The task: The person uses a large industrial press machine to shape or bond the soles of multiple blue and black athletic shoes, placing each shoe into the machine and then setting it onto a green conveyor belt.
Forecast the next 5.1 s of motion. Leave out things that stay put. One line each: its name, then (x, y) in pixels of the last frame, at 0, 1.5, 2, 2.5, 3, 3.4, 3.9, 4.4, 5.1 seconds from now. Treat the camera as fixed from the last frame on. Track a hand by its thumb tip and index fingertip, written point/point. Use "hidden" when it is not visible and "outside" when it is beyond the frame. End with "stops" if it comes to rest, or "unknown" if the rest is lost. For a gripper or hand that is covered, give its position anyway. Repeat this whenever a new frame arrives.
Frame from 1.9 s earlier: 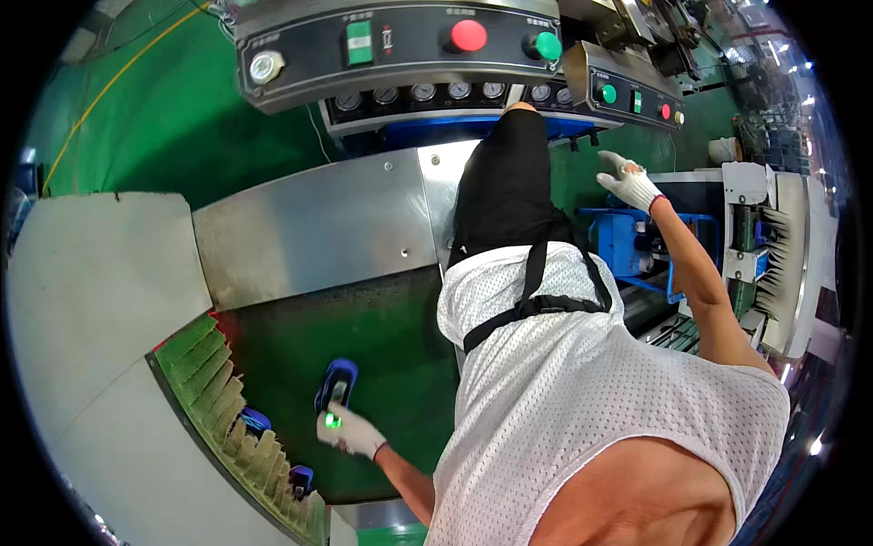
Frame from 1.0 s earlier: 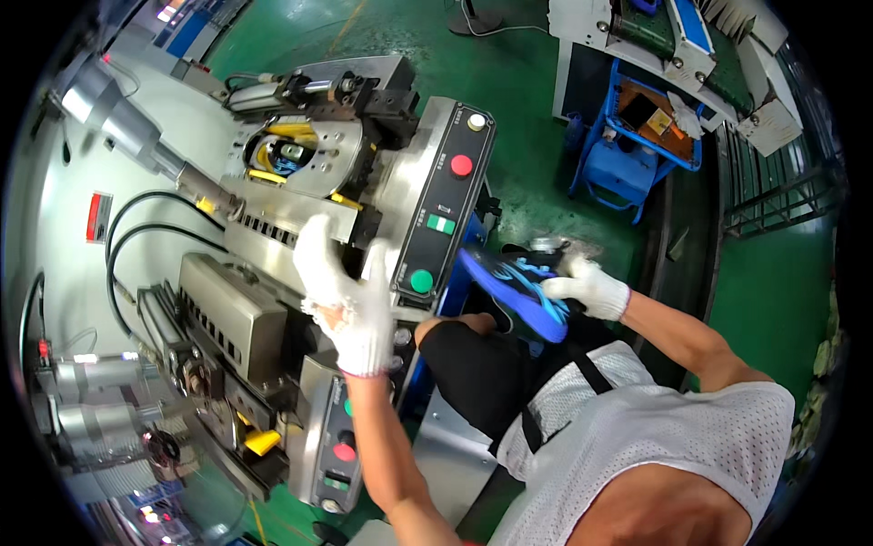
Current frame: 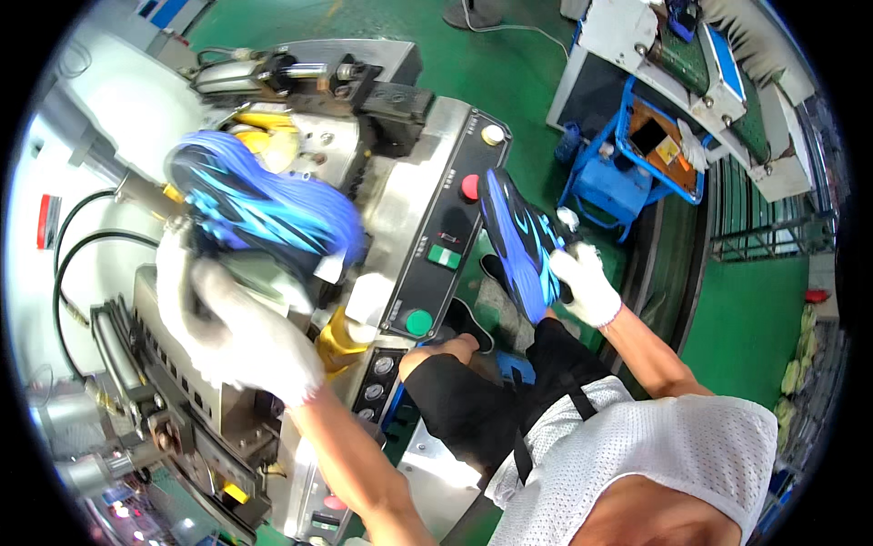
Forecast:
blue and black athletic shoe: (521, 246) (248, 159) (248, 159) hidden hidden hidden hidden hidden hidden
blue and black athletic shoe: (266, 207) (476, 437) (693, 294) (681, 43) (685, 22) stops
blue and black athletic shoe: outside outside outside outside outside outside (497, 526) (453, 521) (464, 416)
blue and black athletic shoe: hidden hidden hidden hidden hidden hidden hidden (207, 431) (204, 405)
left hand: (196, 267)/(182, 242) (474, 432)/(471, 423) (652, 314)/(677, 298) (556, 356)/(551, 334) (453, 460)/(445, 454) outside (483, 544)/(488, 545) (449, 532)/(441, 538) (201, 398)/(178, 399)
right hand: (549, 259)/(549, 258) (403, 350)/(382, 287) (616, 349)/(684, 278) (662, 44)/(689, 58) (572, 216)/(582, 178) (527, 291)/(506, 256) (494, 301)/(468, 270) (476, 532)/(433, 512) (493, 442)/(458, 391)

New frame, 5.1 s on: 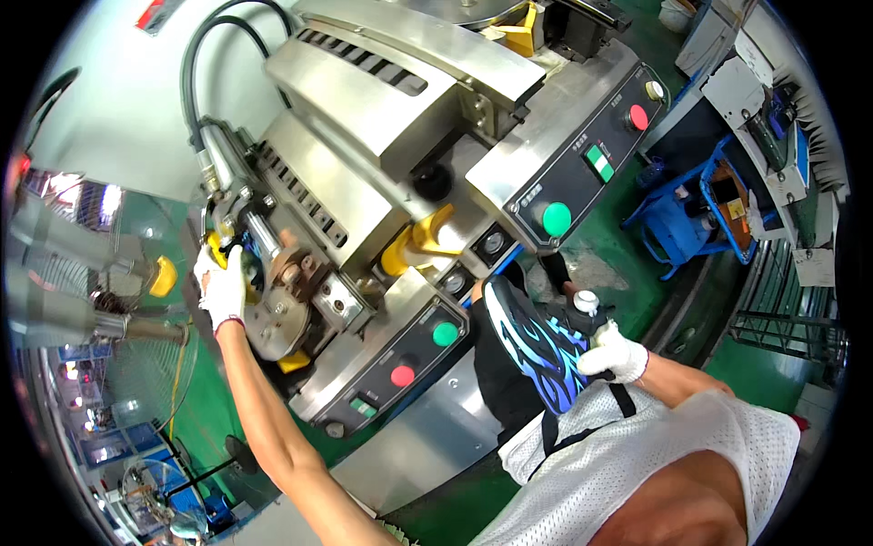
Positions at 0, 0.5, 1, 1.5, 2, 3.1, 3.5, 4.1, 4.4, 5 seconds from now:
blue and black athletic shoe: (540, 344) (514, 331) (289, 394) (258, 220) (218, 275) hidden hidden hidden hidden hidden
blue and black athletic shoe: (235, 257) (208, 264) (376, 481) (397, 468) (393, 472) (745, 266) (812, 203) hidden hidden hidden
left hand: (235, 249)/(204, 244) (189, 268)/(167, 272) (377, 489)/(357, 493) (409, 470)/(390, 474) (397, 471)/(381, 475) (728, 299)/(728, 251) (656, 348)/(662, 320) (579, 344)/(573, 325) (459, 419)/(454, 414) outside
right hand: (577, 367)/(548, 313) (558, 360)/(528, 302) (331, 378)/(326, 331) (234, 223)/(234, 208) (227, 310)/(226, 264) (688, 310)/(736, 272) (808, 195)/(817, 214) (774, 218)/(786, 223) (620, 268)/(623, 239) (534, 279)/(509, 254)

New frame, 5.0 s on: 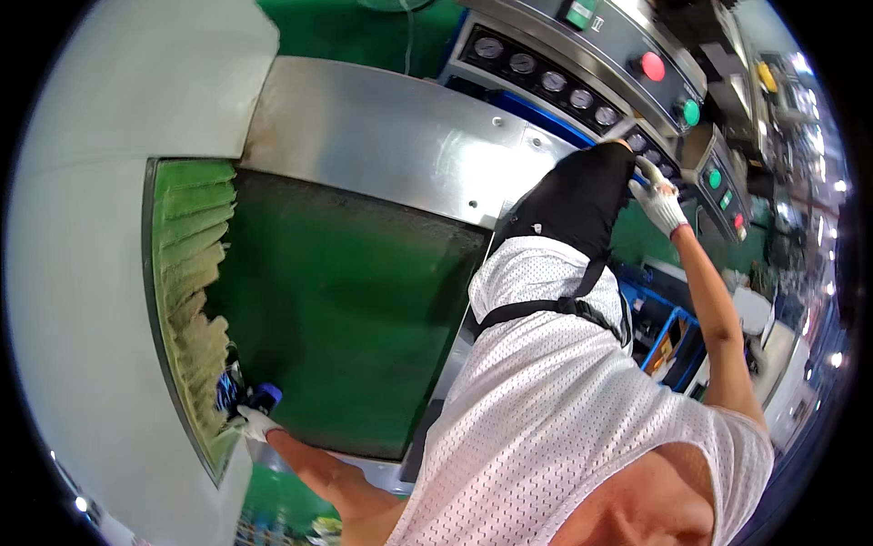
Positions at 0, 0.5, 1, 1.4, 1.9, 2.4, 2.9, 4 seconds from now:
blue and black athletic shoe: hidden hidden hidden (801, 169) (730, 75) (766, 108) (691, 212) (642, 200)
blue and black athletic shoe: (259, 401) (277, 369) (589, 185) (761, 262) (712, 256) (697, 255) (786, 162) (766, 106)
left hand: (238, 407)/(239, 424) (261, 371)/(259, 381) (458, 188)/(452, 175) (722, 205)/(755, 194) (733, 68)/(733, 53) (774, 89)/(769, 76) (632, 211)/(649, 213) (599, 206)/(608, 208)
right hand: (632, 183)/(638, 157) (646, 202)/(654, 183) (562, 227)/(570, 170) (685, 244)/(670, 229) (682, 274)/(657, 257) (673, 272)/(653, 277) (773, 161)/(768, 171) (685, 138)/(715, 129)

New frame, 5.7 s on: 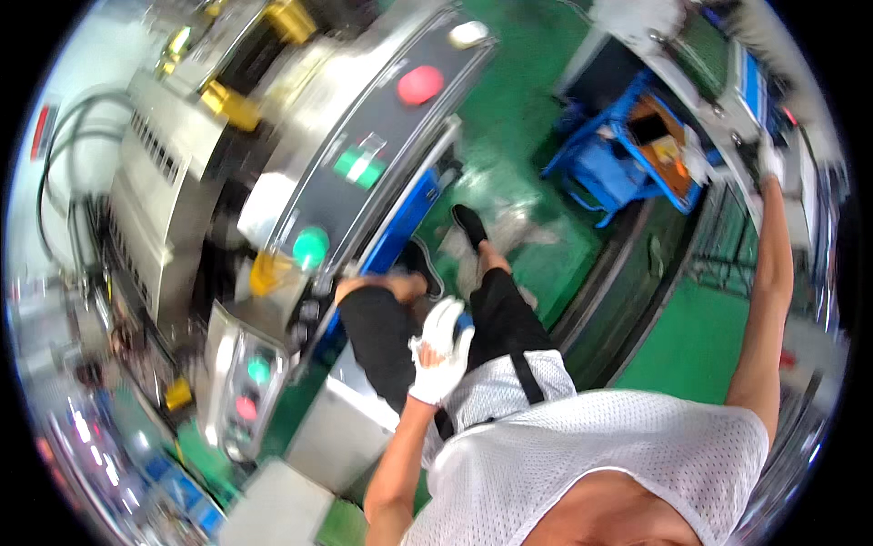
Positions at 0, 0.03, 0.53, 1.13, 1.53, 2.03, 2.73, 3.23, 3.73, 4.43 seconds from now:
blue and black athletic shoe: hidden hidden hidden hidden hidden hidden (136, 342) (147, 306) (138, 302) (316, 470)
blue and black athletic shoe: hidden hidden outside (464, 539) (456, 536) (411, 505) (305, 517) (314, 366) (323, 352) (139, 380)
left hand: (468, 330)/(459, 306) (462, 333)/(451, 309) (359, 455)/(351, 453) outside (445, 529)/(466, 536) (433, 485)/(434, 502) (319, 501)/(316, 465) (145, 301)/(127, 303) (122, 300)/(110, 308) (329, 464)/(312, 470)
right hand: (770, 131)/(775, 153) (764, 132)/(765, 153) (508, 240)/(512, 205) (508, 184)/(501, 153) (470, 185)/(462, 153) (385, 313)/(358, 285) (357, 475)/(328, 470) (372, 377)/(356, 313) (363, 382)/(351, 319) (140, 364)/(139, 343)

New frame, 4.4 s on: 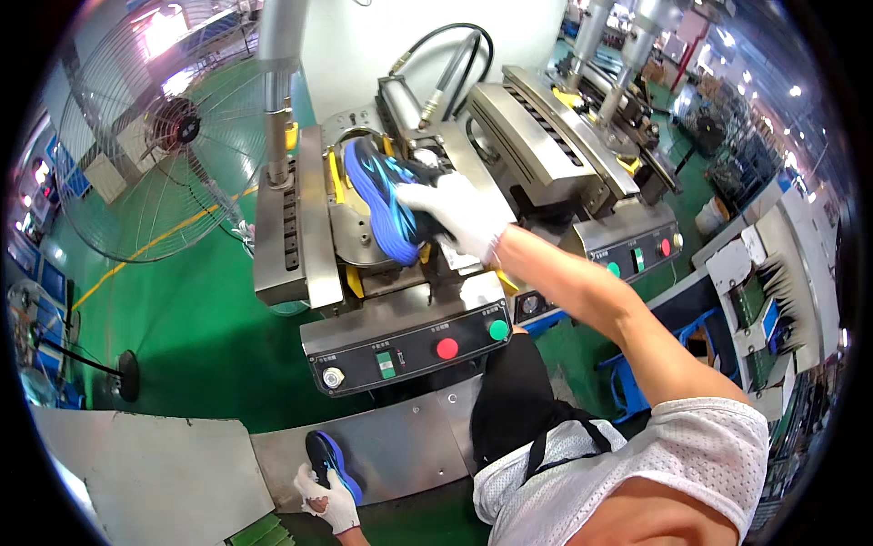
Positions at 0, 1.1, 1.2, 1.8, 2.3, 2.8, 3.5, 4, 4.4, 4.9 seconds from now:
blue and black athletic shoe: (333, 467) (338, 463) (337, 464) (601, 352) (756, 292) (760, 297) (763, 288) stops
blue and black athletic shoe: (389, 198) (380, 175) (380, 175) hidden hidden hidden hidden hidden hidden hidden
blue and black athletic shoe: hidden hidden hidden hidden hidden hidden outside outside (364, 533) (516, 426)
left hand: (335, 473)/(307, 466) (333, 470)/(309, 464) (329, 466)/(305, 461) (584, 354)/(572, 327) (672, 387)/(686, 360) (575, 395)/(571, 378) outside outside (367, 529)/(338, 541) (504, 441)/(493, 411)
right hand: (403, 194)/(400, 185) (473, 367)/(471, 315) (491, 357)/(482, 321) (572, 406)/(601, 354) (747, 293)/(758, 309) (762, 295)/(761, 303) (606, 362)/(611, 342) (577, 350)/(578, 323) (553, 395)/(545, 364) (502, 442)/(490, 408)

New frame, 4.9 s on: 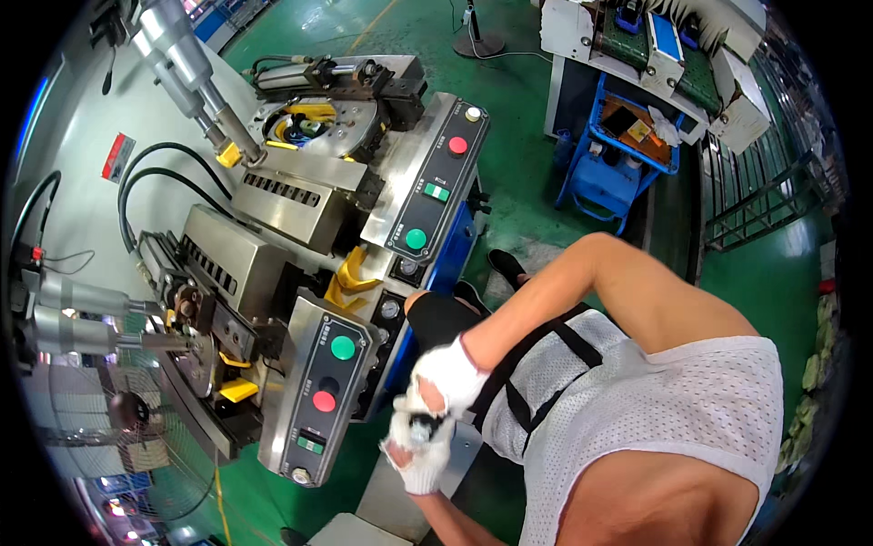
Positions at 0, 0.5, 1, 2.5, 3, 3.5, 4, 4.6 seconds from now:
blue and black athletic shoe: (300, 130) (300, 130) (295, 144) (450, 336) (457, 329) (530, 233) (687, 81) (709, 75)
blue and black athletic shoe: (426, 423) (516, 236) (507, 211) (294, 126) (309, 127) stops
left hand: (452, 420)/(420, 406) (322, 127)/(302, 115) (284, 125)/(284, 120) (461, 360)/(462, 337) (447, 337)/(443, 322) (531, 247)/(529, 228) (535, 284)/(531, 264) (519, 298)/(510, 283)
right hand: (453, 421)/(415, 407) (541, 237)/(540, 254) (531, 221)/(537, 241) (305, 146)/(314, 125) (425, 271)/(408, 218) (530, 300)/(544, 228) (671, 82)/(693, 86) (704, 92)/(721, 93)

